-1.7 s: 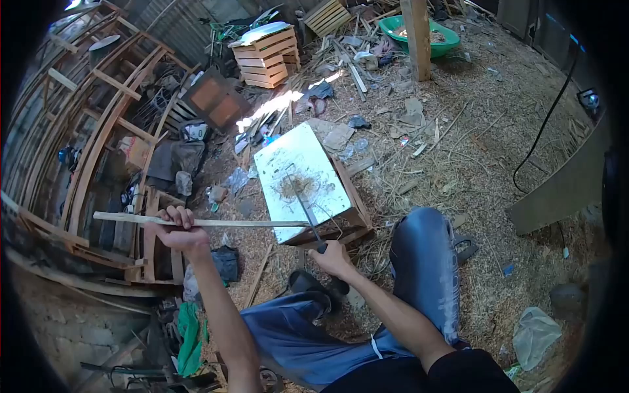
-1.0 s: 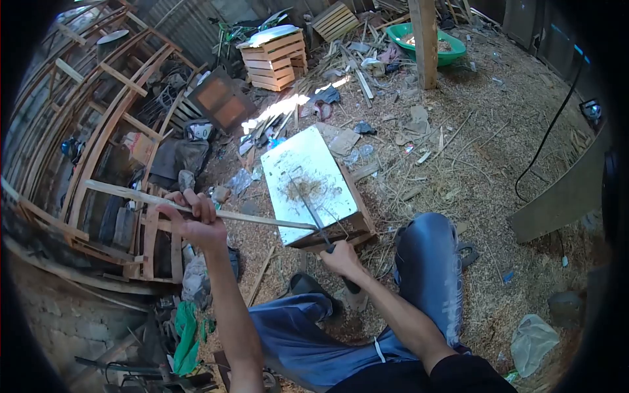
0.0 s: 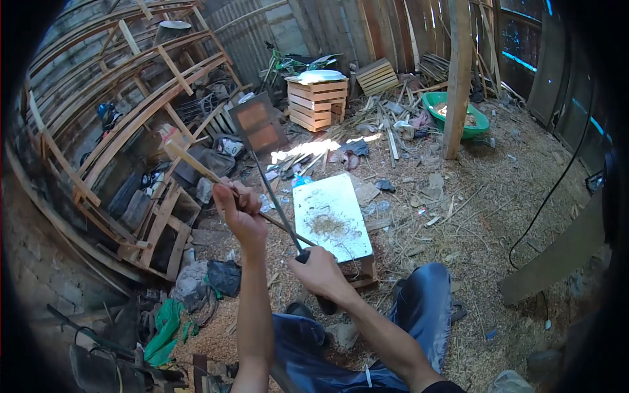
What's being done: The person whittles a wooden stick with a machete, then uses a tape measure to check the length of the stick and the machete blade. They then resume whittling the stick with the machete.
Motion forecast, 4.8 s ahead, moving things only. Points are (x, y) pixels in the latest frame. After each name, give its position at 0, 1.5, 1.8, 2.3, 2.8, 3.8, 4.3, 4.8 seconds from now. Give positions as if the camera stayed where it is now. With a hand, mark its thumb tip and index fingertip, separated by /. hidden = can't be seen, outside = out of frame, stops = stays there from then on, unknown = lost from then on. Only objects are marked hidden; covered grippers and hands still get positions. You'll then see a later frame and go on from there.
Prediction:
flat wooden stick: (244, 199) (236, 213) (240, 215) (239, 214) (244, 216) (259, 206) (262, 200) (256, 200)
black-handled machete: (285, 222) (296, 241) (295, 249) (302, 248) (305, 249) (318, 249) (336, 256) (335, 247)
left hand: (215, 190)/(232, 189) (199, 199)/(220, 204) (203, 198)/(226, 202) (198, 196)/(219, 200) (202, 199)/(224, 202) (248, 200)/(266, 206) stops
right hand: (293, 260)/(304, 271) (294, 264)/(303, 272) (292, 268)/(302, 276) (302, 271)/(314, 275) (305, 271)/(314, 273) (318, 270)/(327, 278) (333, 275)/(340, 283) (333, 270)/(341, 276)

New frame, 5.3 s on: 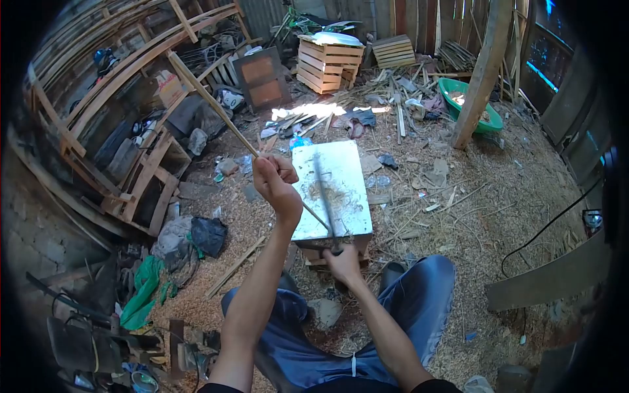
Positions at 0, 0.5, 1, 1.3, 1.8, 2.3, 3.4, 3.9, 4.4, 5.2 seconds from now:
flat wooden stick: (255, 153) (240, 164) (240, 173) (242, 162) (240, 150) (219, 163) (217, 165) (215, 167) (212, 169) (208, 176)
black-handled machete: (330, 221) (340, 212) (317, 235) (332, 224) (328, 230) (317, 228) (320, 223) (322, 220) (322, 216) (324, 231)
left hand: (254, 160)/(274, 168) (219, 162)/(247, 164) (216, 172)/(241, 160) (221, 159)/(242, 153) (236, 157)/(262, 165) (214, 169)/(241, 172) (212, 171)/(239, 172) (210, 172)/(236, 174) (207, 176)/(233, 178) (199, 178)/(226, 178)
right hand: (325, 253)/(331, 261) (331, 244)/(334, 248) (319, 258)/(325, 260) (328, 251)/(334, 257) (323, 253)/(328, 262) (316, 250)/(325, 260) (320, 249)/(328, 257) (320, 247)/(327, 255) (317, 242)/(326, 251) (321, 253)/(330, 261)

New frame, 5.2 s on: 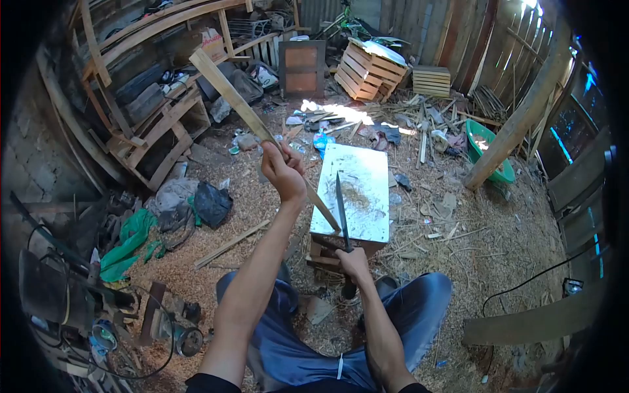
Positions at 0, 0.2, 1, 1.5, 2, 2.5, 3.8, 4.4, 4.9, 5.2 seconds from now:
flat wooden stick: (269, 142) (273, 141) (292, 136) (345, 176) (373, 196) (385, 193) (364, 132) (362, 120) (380, 117) (386, 122)
black-handled machete: (345, 230) (336, 222) (342, 234) (418, 158) (412, 168) (411, 172) (416, 178) (396, 172) (435, 109) (412, 148)
left hand: (260, 140)/(287, 150) (267, 140)/(288, 150) (284, 131)/(301, 135) (346, 179)/(347, 175) (358, 199)/(352, 191) (368, 199)/(358, 197) (358, 121)/(336, 97) (360, 131)/(355, 114) (374, 133)/(373, 125) (376, 134)/(377, 127)
right hand: (338, 251)/(343, 260) (329, 248)/(337, 255) (335, 254)/(342, 262) (410, 181)/(414, 190) (411, 194)/(419, 189) (409, 195)/(420, 186) (403, 179)/(397, 189) (381, 190)/(382, 197) (408, 134)/(409, 160) (398, 162)/(400, 179)

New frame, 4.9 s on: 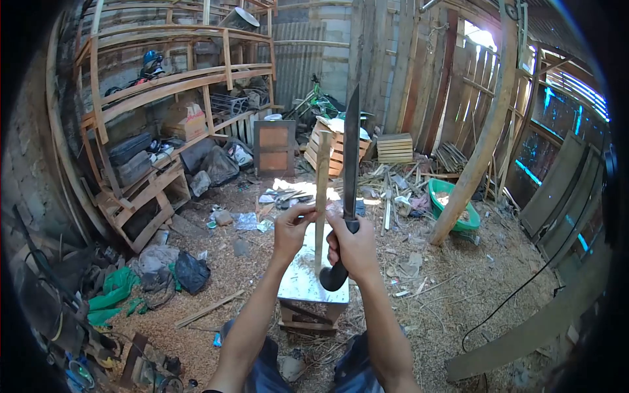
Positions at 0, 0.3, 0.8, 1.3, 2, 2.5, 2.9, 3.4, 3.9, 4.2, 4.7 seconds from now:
flat wooden stick: (321, 201) (326, 205) (325, 204) (316, 201) (309, 203) (294, 202) (295, 204) (294, 208) (290, 198) (303, 200) (312, 195)
black-handled machete: (350, 195) (340, 224) (350, 200) (327, 220) (324, 240) (324, 276) (321, 270) (325, 270) (325, 270) (326, 254) (326, 223)
left hand: (316, 215)/(316, 208) (319, 215)/(320, 209) (319, 214)/(319, 208) (310, 213)/(309, 209) (304, 210)/(304, 205) (292, 206)/(292, 201) (292, 202)/(292, 199) (296, 208)/(290, 193) (291, 200)/(286, 192) (301, 205)/(299, 197) (308, 212)/(307, 208)
right hand: (329, 216)/(333, 234) (329, 236)/(332, 248) (333, 219)/(334, 232) (315, 237)/(316, 249) (314, 261)/(317, 272) (316, 287)/(319, 295) (319, 289)/(325, 299) (318, 290)/(321, 300) (317, 290)/(321, 299) (316, 274)/(318, 284) (316, 235)/(318, 247)

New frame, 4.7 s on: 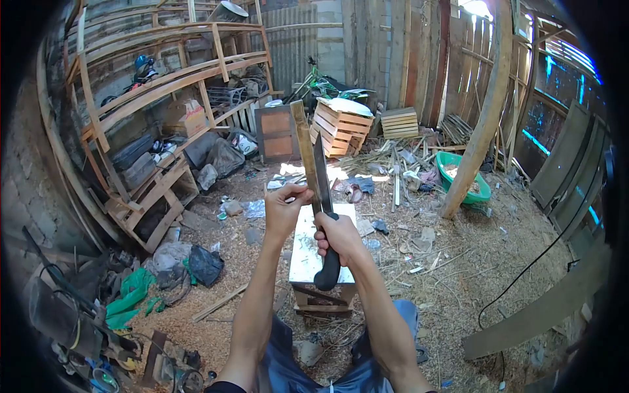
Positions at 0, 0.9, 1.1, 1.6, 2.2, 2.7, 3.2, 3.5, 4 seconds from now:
flat wooden stick: (311, 175) (307, 179) (310, 177) (296, 185) (296, 181) (309, 180) (304, 182) stops
black-handled machete: (326, 201) (322, 205) (324, 209) (316, 218) (325, 203) (341, 199) (321, 215) (321, 215) (323, 230)
right hand: (317, 215)/(320, 227) (311, 224)/(317, 237) (311, 228)/(315, 239) (303, 241)/(307, 249) (313, 228)/(317, 239) (318, 220)/(319, 231) (308, 236)/(309, 245) (309, 237)/(313, 247) (313, 246)/(317, 260)

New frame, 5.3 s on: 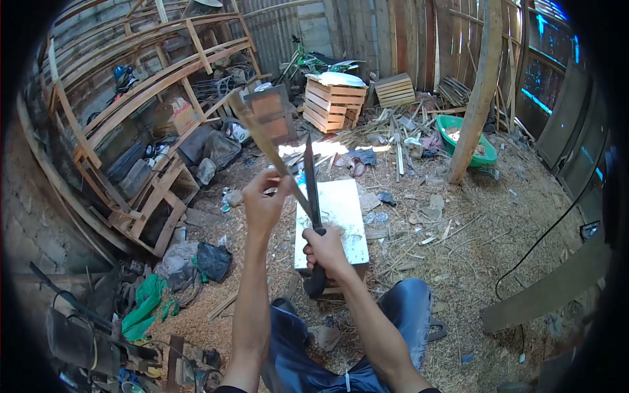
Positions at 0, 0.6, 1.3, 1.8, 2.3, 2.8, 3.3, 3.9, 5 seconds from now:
flat wooden stick: (282, 170) (274, 169) (285, 168) (270, 172) (278, 169) (268, 174) (258, 178) (261, 200) (265, 204)
black-handled machete: (316, 211) (320, 225) (322, 202) (333, 202) (319, 213) (322, 223) (314, 199) (288, 221) (305, 240)
left hand: (286, 180)/(285, 174) (277, 174)/(276, 170) (286, 179)/(284, 177) (274, 177)/(273, 177) (280, 178)/(279, 178) (257, 164)/(260, 154) (240, 161)/(253, 163) (222, 171)/(238, 175) (221, 176)/(237, 182)
right hand: (307, 230)/(310, 241) (314, 243)/(317, 252) (305, 229)/(309, 238) (315, 222)/(317, 233) (308, 233)/(312, 241) (311, 248)/(316, 256) (300, 229)/(307, 237) (285, 246)/(294, 252) (299, 258)/(311, 264)

